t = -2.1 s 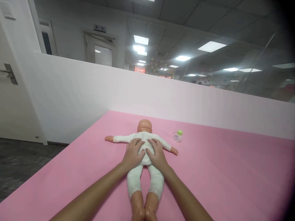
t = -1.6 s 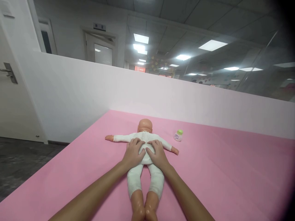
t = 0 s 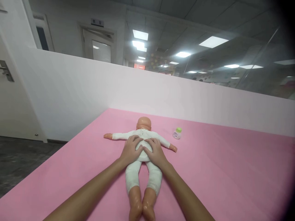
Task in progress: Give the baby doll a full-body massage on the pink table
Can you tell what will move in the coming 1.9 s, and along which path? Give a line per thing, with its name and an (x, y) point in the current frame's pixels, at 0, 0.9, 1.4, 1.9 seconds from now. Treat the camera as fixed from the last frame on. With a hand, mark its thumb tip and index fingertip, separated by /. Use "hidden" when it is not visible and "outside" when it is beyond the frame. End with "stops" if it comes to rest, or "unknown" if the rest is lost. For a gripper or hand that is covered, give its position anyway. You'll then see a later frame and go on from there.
left hand: (141, 145)/(144, 140) (135, 138)/(133, 140) unknown

